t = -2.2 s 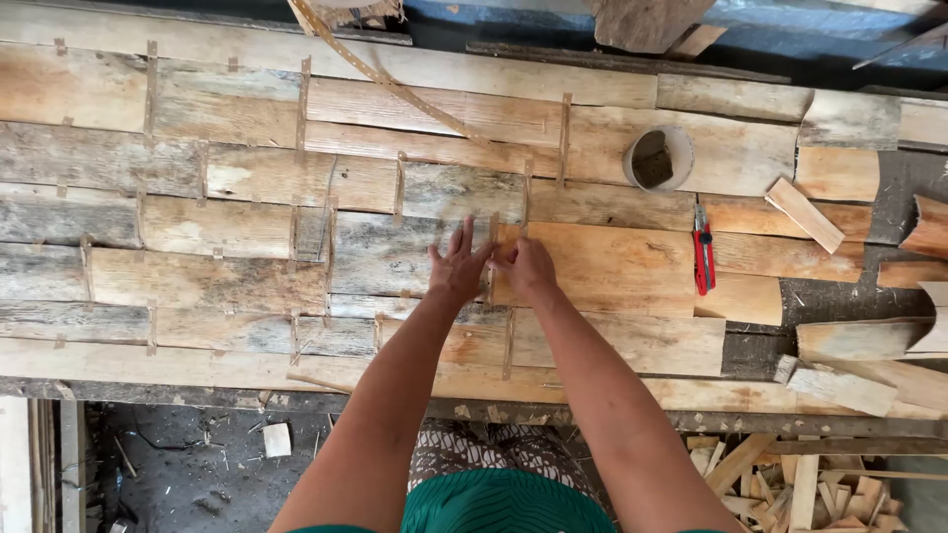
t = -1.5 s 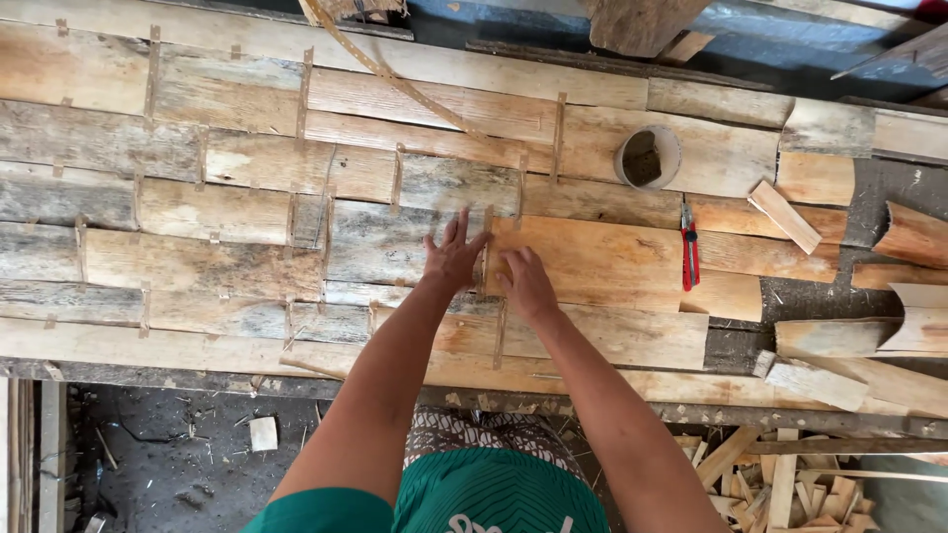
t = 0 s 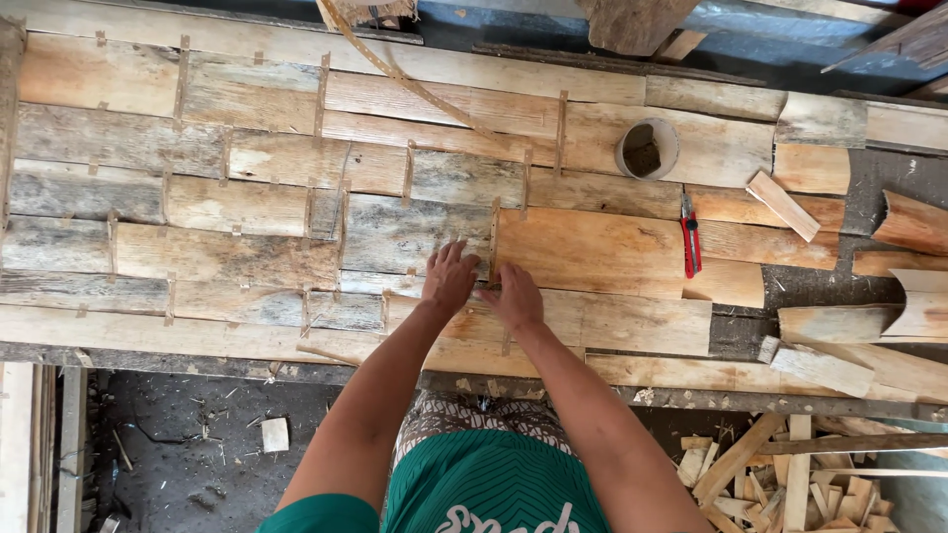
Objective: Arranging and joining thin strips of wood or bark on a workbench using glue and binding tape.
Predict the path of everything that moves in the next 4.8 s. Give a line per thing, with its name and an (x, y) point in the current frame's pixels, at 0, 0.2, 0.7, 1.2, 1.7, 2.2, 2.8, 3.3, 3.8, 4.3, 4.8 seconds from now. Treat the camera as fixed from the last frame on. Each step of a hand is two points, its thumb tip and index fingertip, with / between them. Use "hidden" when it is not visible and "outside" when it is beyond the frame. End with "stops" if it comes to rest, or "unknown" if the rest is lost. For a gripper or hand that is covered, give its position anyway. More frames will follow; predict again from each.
left hand: (475, 275)/(477, 261) (473, 276)/(479, 265) (471, 279)/(480, 270) (468, 284)/(479, 269) (469, 284)/(480, 271) (469, 274)/(478, 270) (474, 273)/(479, 239) (475, 271)/(480, 236) (472, 270)/(478, 236) (463, 269)/(489, 237) (465, 271)/(490, 233)
right hand: (476, 295)/(500, 281) (484, 287)/(499, 280) (490, 286)/(496, 282) (498, 292)/(498, 263) (502, 288)/(496, 255) (498, 230)/(509, 235) (489, 243)/(514, 244) (486, 240)/(514, 243) (486, 253)/(514, 241) (487, 252)/(512, 239) (493, 253)/(513, 255)

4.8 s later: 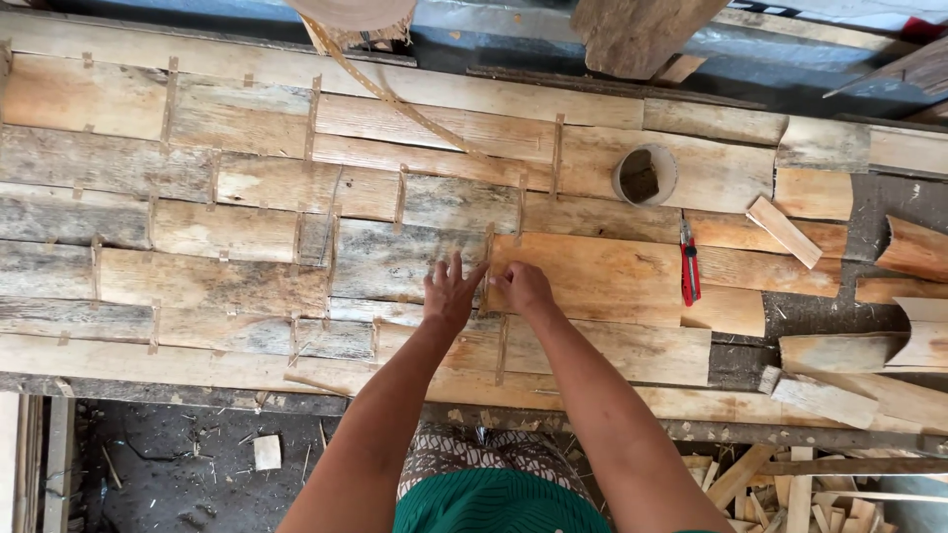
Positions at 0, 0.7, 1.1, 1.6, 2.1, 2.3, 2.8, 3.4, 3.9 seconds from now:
right hand: (490, 280)/(509, 282) (478, 295)/(508, 279) (478, 304)/(506, 265) (477, 322)/(506, 267) (478, 291)/(505, 281) (479, 299)/(506, 273) (479, 315)/(504, 267) (473, 312)/(503, 276) (490, 292)/(508, 282)

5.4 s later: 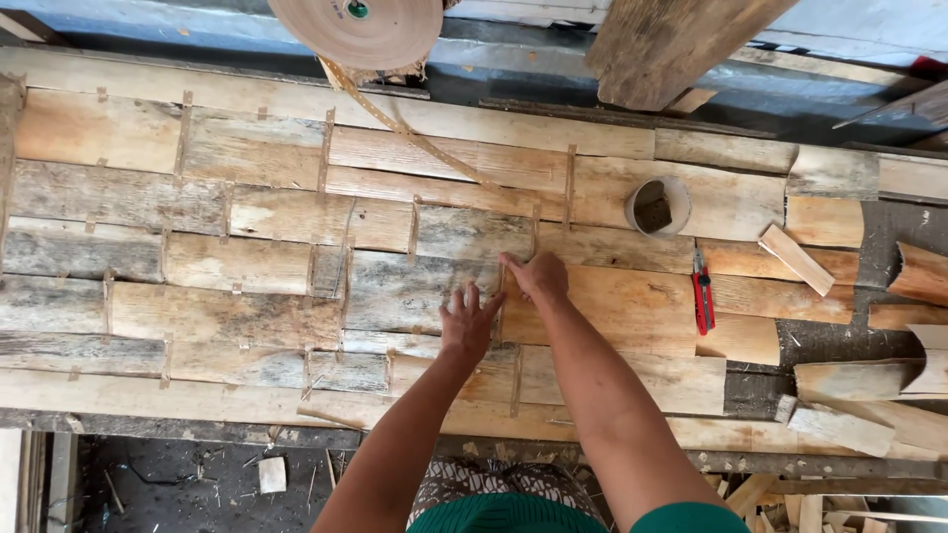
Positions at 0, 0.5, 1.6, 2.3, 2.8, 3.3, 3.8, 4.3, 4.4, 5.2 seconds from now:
left hand: (481, 333)/(502, 290) (481, 328)/(501, 288) (481, 324)/(501, 287) (484, 330)/(499, 287) (485, 339)/(500, 285) (474, 323)/(499, 285) (472, 323)/(493, 287) (480, 333)/(481, 333) (482, 351)/(477, 351) (459, 403)/(459, 372)
right hand: (497, 255)/(526, 288) (499, 252)/(527, 287) (498, 307)/(525, 299) (492, 335)/(520, 295) (493, 348)/(518, 297) (507, 348)/(514, 311) (514, 351)/(515, 327) (525, 369)/(532, 366) (530, 377)/(540, 378) (539, 391)/(545, 369)

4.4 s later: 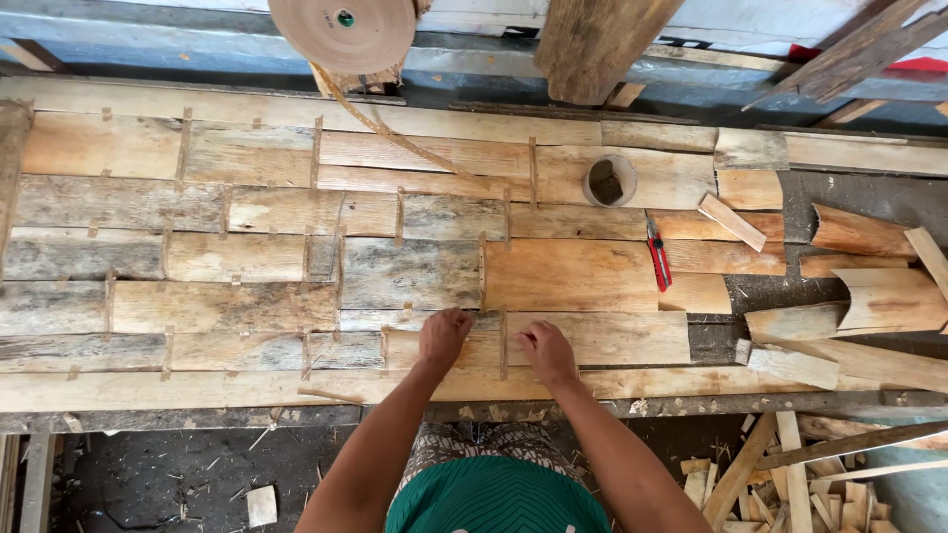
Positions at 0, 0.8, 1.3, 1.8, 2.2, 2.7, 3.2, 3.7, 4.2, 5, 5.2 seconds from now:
left hand: (472, 318)/(467, 321) (455, 371)/(453, 343) (459, 370)/(452, 346) (465, 364)/(452, 343) (477, 340)/(469, 341) (526, 333)/(523, 331) (546, 326)/(539, 324) (548, 341)/(548, 328) (536, 335)/(540, 328) (552, 378)/(551, 374) (555, 384)/(549, 374)
right hand: (517, 336)/(526, 337) (527, 353)/(530, 334) (524, 356)/(527, 336) (522, 347)/(529, 338) (522, 348)/(531, 351) (562, 335)/(559, 330) (599, 332)/(596, 329) (621, 330)/(621, 327) (588, 387)/(589, 360) (597, 393)/(601, 372) (600, 404)/(598, 389)

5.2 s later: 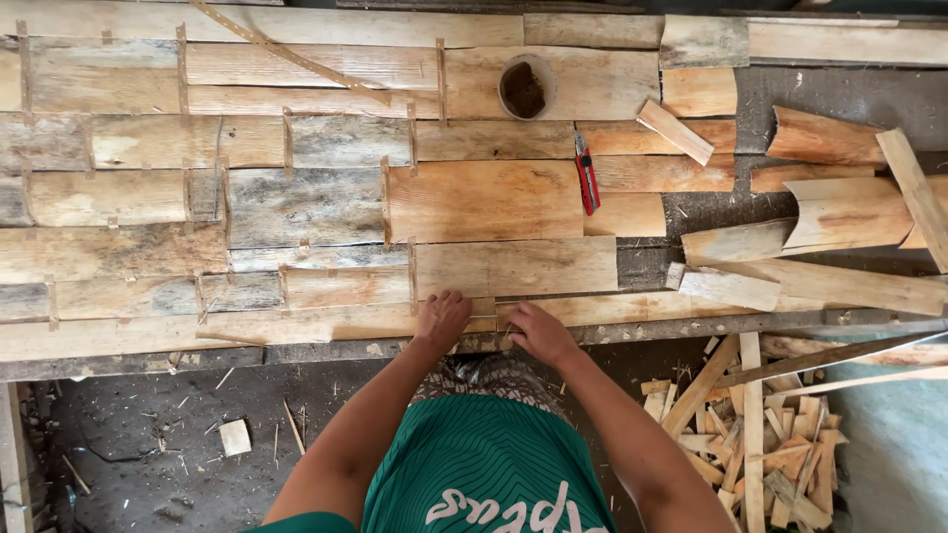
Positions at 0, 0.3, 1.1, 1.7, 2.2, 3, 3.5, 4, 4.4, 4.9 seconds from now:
left hand: (470, 320)/(464, 310) (466, 321)/(459, 316) (468, 358)/(472, 357) (489, 338)/(500, 305) (491, 340)/(498, 304) (491, 341)/(499, 305) (491, 341)/(500, 305) (493, 338)/(499, 304) (487, 327)/(487, 295) (483, 320)/(490, 291)
right hand: (510, 339)/(509, 324) (513, 337)/(517, 330) (519, 353)/(515, 349) (518, 323)/(520, 293) (519, 320)/(522, 292) (518, 322)/(521, 295) (518, 323)/(521, 295) (518, 322)/(520, 294) (522, 313)/(518, 296) (518, 321)/(519, 298)

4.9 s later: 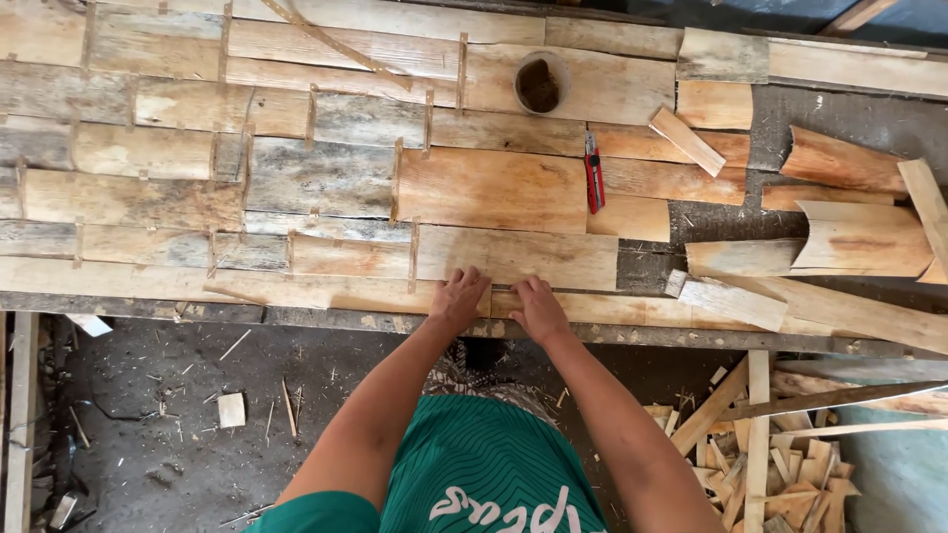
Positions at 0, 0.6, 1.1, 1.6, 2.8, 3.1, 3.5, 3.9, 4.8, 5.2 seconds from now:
red utility knife: (592, 173) (592, 173) (592, 173) (592, 173) (592, 173) (592, 173) (599, 175) (597, 176) (618, 146) (625, 140)
plastic cup with brown sponge: (541, 83) (541, 83) (541, 83) (541, 83) (541, 83) (541, 83) (541, 83) (541, 83) (549, 93) (573, 120)
left hand: (475, 310)/(485, 283) (472, 303)/(487, 280) (474, 300)/(489, 279) (487, 292)/(490, 270) (538, 228)/(535, 222) (533, 214)/(530, 208) (517, 184)/(512, 182) (499, 128)/(497, 119) (516, 121)/(510, 120) (540, 145)/(535, 143)
right hand: (510, 315)/(514, 293) (511, 315)/(511, 287) (512, 314)/(510, 290) (513, 305)/(512, 303) (597, 225)/(591, 216) (594, 208)/(591, 200) (576, 203)/(598, 190) (583, 199)/(600, 192) (606, 171)/(607, 175) (611, 166)/(614, 167)

